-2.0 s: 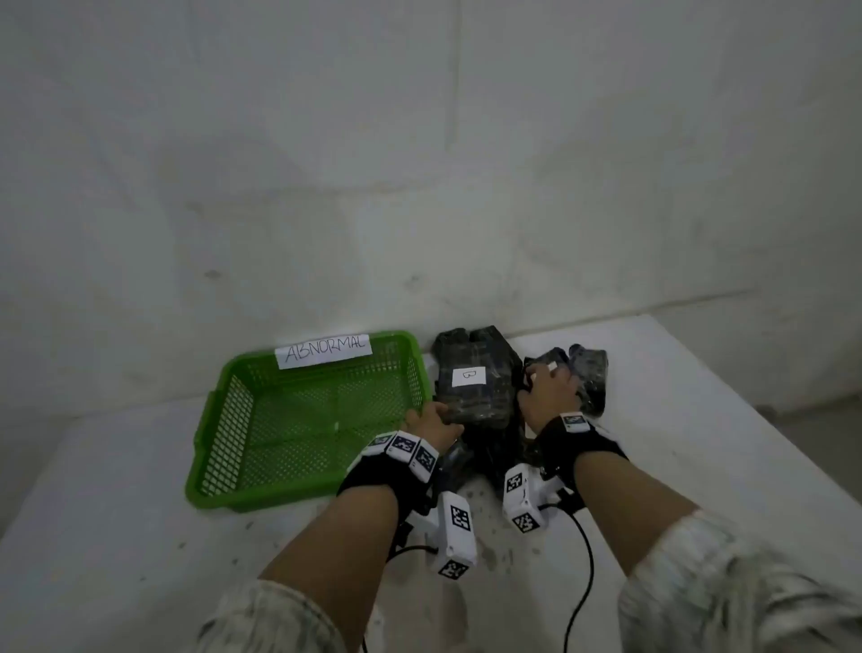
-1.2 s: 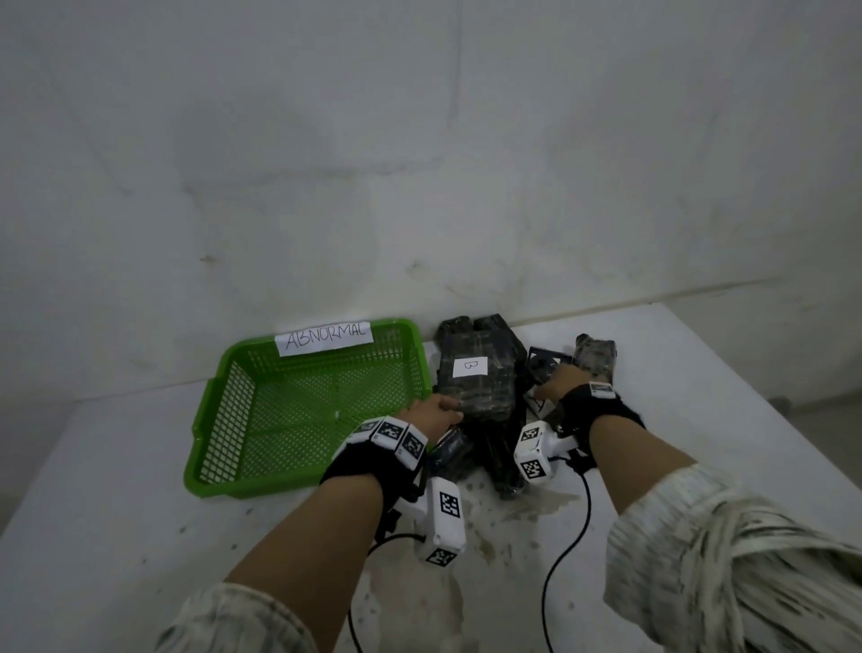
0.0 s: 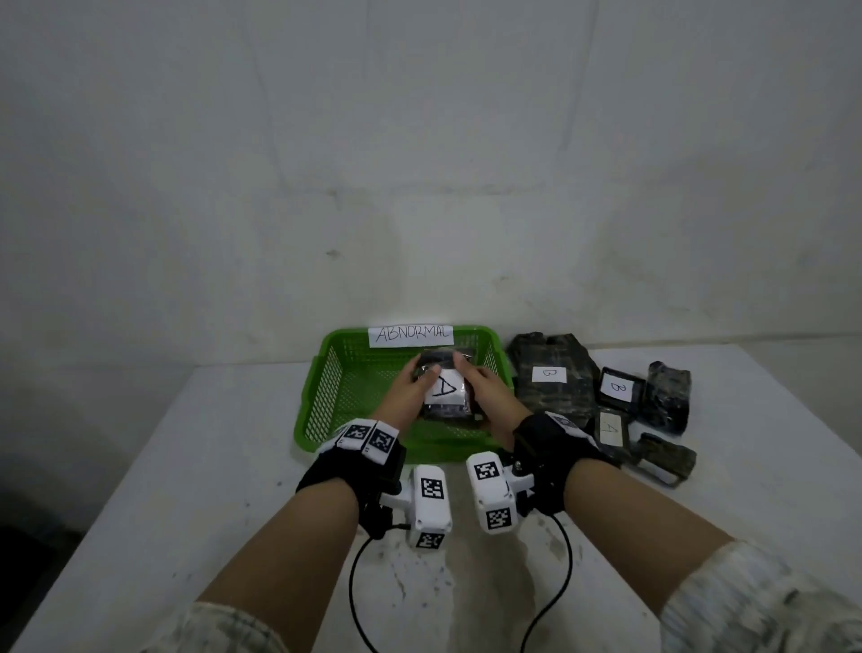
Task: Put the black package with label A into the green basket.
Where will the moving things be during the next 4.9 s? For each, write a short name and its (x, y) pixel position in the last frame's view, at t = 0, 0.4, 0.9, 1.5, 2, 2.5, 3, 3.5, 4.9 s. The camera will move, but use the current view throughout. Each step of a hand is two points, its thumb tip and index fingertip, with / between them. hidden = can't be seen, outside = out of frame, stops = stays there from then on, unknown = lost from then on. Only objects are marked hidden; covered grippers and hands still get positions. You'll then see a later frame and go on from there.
small black package labeled A: (446, 385) (446, 380) (451, 382) (461, 401) (455, 395) (433, 402) (441, 407) (443, 404) (458, 418)
left hand: (440, 366)/(440, 358) (440, 374)/(437, 360) (439, 392)/(438, 375) (443, 383)/(441, 381) (439, 392)/(435, 381) (411, 378)/(423, 389) (434, 390)/(440, 394) (434, 389)/(429, 377) (447, 425)/(443, 397)
right hand: (451, 354)/(447, 369) (448, 377)/(448, 374) (442, 406)/(454, 380) (446, 373)/(452, 376) (440, 406)/(449, 383) (465, 392)/(448, 374) (453, 372)/(453, 371) (445, 395)/(455, 375) (443, 406)/(452, 392)

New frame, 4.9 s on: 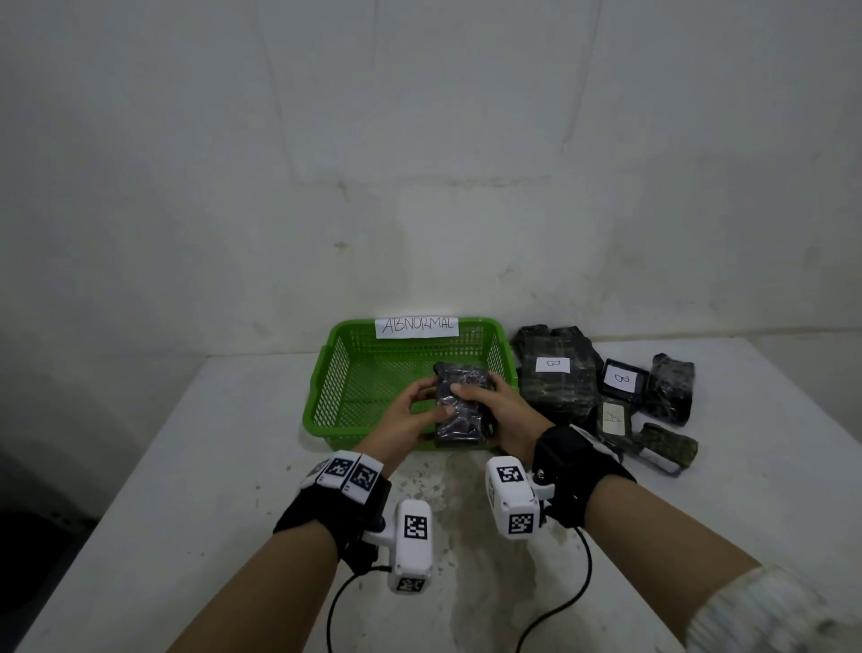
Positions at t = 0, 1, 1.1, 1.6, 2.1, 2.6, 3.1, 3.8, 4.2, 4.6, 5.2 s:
small black package labeled A: (462, 403) (460, 402) (460, 402) (458, 402) (446, 403) (446, 396) (457, 390) (453, 402) (445, 393) (430, 397) (459, 404)
left hand: (452, 409)/(447, 382) (451, 391)/(441, 384) (454, 391)/(443, 384) (448, 392)/(435, 382) (445, 392)/(426, 382) (423, 397)/(416, 378) (445, 410)/(446, 399) (455, 394)/(442, 363) (446, 384)/(430, 364) (426, 393)/(420, 384) (453, 385)/(458, 393)
right hand: (448, 391)/(457, 379) (459, 374)/(455, 369) (462, 377)/(457, 371) (456, 398)/(452, 365) (440, 427)/(452, 358) (475, 382)/(470, 363) (456, 381)/(453, 375) (457, 376)/(454, 371) (451, 386)/(450, 364) (432, 411)/(435, 372) (459, 373)/(450, 378)

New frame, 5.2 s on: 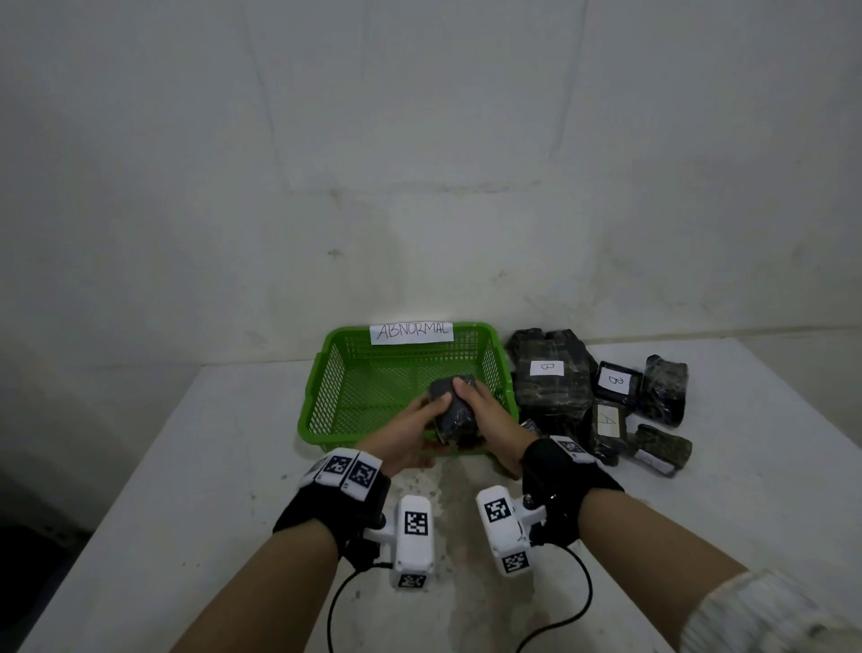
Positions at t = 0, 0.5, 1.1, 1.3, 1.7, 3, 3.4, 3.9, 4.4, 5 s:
small black package labeled A: (454, 409) (447, 398) (444, 395) (444, 401) (447, 407) (448, 392) (451, 394) (455, 399) (448, 392) (414, 406)
left hand: (447, 391)/(452, 398) (437, 386)/(451, 392) (437, 393)/(444, 388) (440, 396)/(444, 389) (436, 383)/(434, 387) (431, 372)/(442, 388) (443, 390)/(438, 390) (452, 398)/(443, 388) (432, 384)/(438, 391) (384, 395)/(386, 397)
right hand: (453, 379)/(445, 383) (443, 394)/(443, 374) (446, 383)/(440, 373) (445, 393)/(448, 379) (451, 381)/(449, 384) (466, 361)/(444, 365) (463, 372)/(444, 373) (454, 374)/(442, 380) (435, 404)/(436, 378) (442, 405)/(435, 389)

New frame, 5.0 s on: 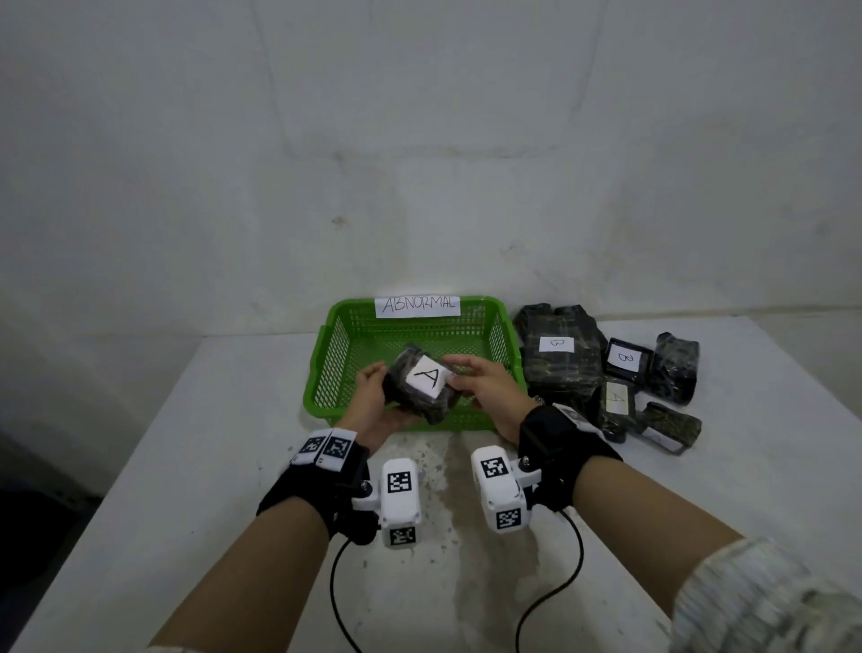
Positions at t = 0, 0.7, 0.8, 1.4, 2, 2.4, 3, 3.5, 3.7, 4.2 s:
small black package labeled A: (422, 381) (399, 341) (393, 339) (370, 340) stops
long black package labeled A: (616, 405) (616, 405) (616, 405) (616, 405) (616, 405) (616, 405) (606, 389) (627, 329) (581, 326) (494, 354)
left hand: (391, 369)/(393, 371) (338, 339)/(325, 330) (329, 341)/(308, 332) (332, 348)/(328, 344) (418, 337)/(399, 323) (537, 372)/(505, 363) (529, 379)/(499, 361) (534, 361)/(500, 348) (528, 320)/(515, 319) (496, 323)/(470, 319)
right hand: (450, 381)/(443, 364) (400, 340)/(406, 351) (392, 335)/(402, 348) (377, 338)/(381, 344) (464, 315)/(466, 303) (598, 344)/(608, 338) (595, 385)/(622, 370) (620, 311)/(620, 302) (579, 310)/(577, 295) (495, 313)/(485, 334)

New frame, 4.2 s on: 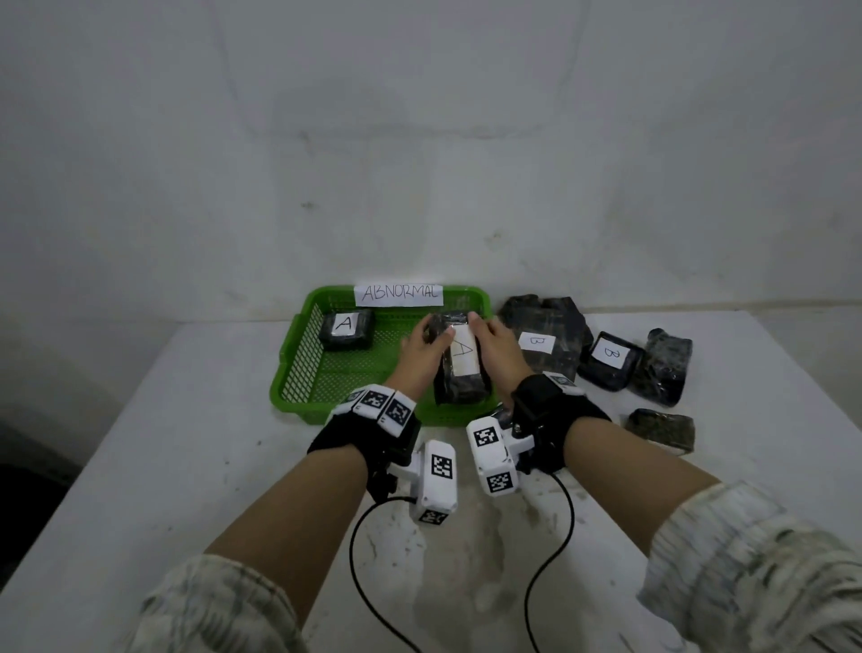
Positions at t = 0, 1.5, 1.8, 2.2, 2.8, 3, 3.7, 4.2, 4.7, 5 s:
long black package labeled A: (461, 357) (430, 345) (425, 356) (443, 372) (448, 346) (458, 344) (458, 340) (463, 353) (464, 354) (457, 351)
left hand: (465, 322)/(442, 315) (419, 342)/(416, 321) (429, 341)/(429, 331) (441, 343)/(425, 329) (440, 344)/(437, 330) (450, 349)/(442, 326) (452, 358)/(434, 327) (450, 337)/(447, 315) (445, 324)/(459, 334) (449, 326)/(455, 332)
right hand: (466, 311)/(457, 332) (447, 338)/(438, 329) (449, 341)/(458, 343) (451, 332)/(444, 337) (452, 338)/(449, 333) (460, 344)/(457, 334) (450, 372)/(463, 336) (477, 314)/(456, 329) (461, 328)/(466, 337) (456, 349)/(465, 338)

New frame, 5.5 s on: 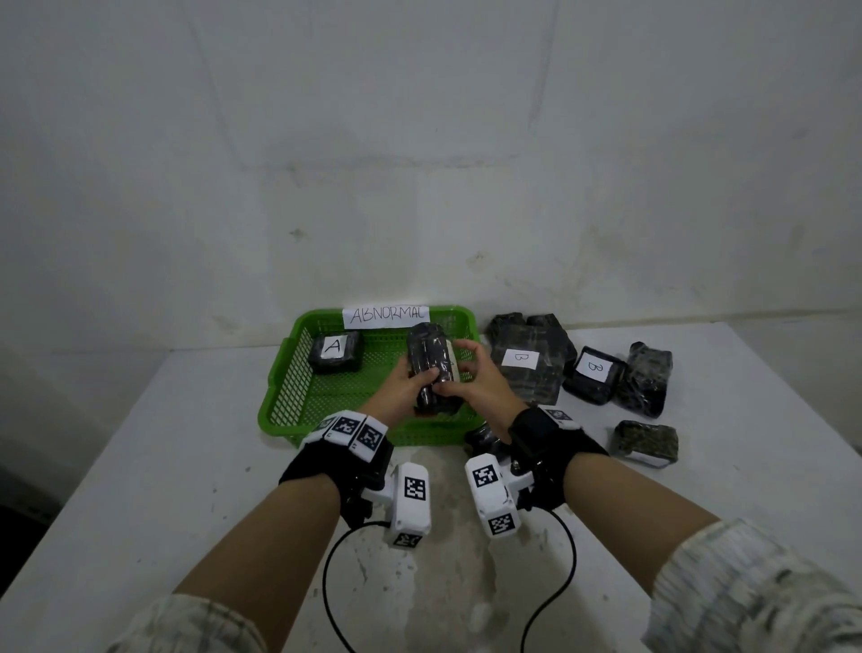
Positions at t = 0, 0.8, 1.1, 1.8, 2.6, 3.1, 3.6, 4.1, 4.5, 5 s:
long black package labeled A: (434, 366) (444, 384) (435, 374) (426, 374) (409, 373) (427, 362) (467, 357) (469, 363) (461, 358) (438, 352)
left hand: (438, 370)/(429, 351) (418, 353)/(429, 340) (419, 354)/(414, 334) (423, 369)/(412, 340) (395, 344)/(416, 364) (393, 343)/(423, 373) (453, 347)/(450, 330) (467, 349)/(463, 334) (470, 362)/(456, 328) (413, 347)/(403, 318)
right hand: (430, 385)/(449, 343) (438, 339)/(427, 346) (430, 357)/(440, 340) (424, 386)/(417, 351) (417, 370)/(411, 347) (451, 354)/(452, 336) (489, 349)/(463, 369) (471, 363)/(455, 369) (469, 361)/(453, 361) (460, 354)/(455, 359)

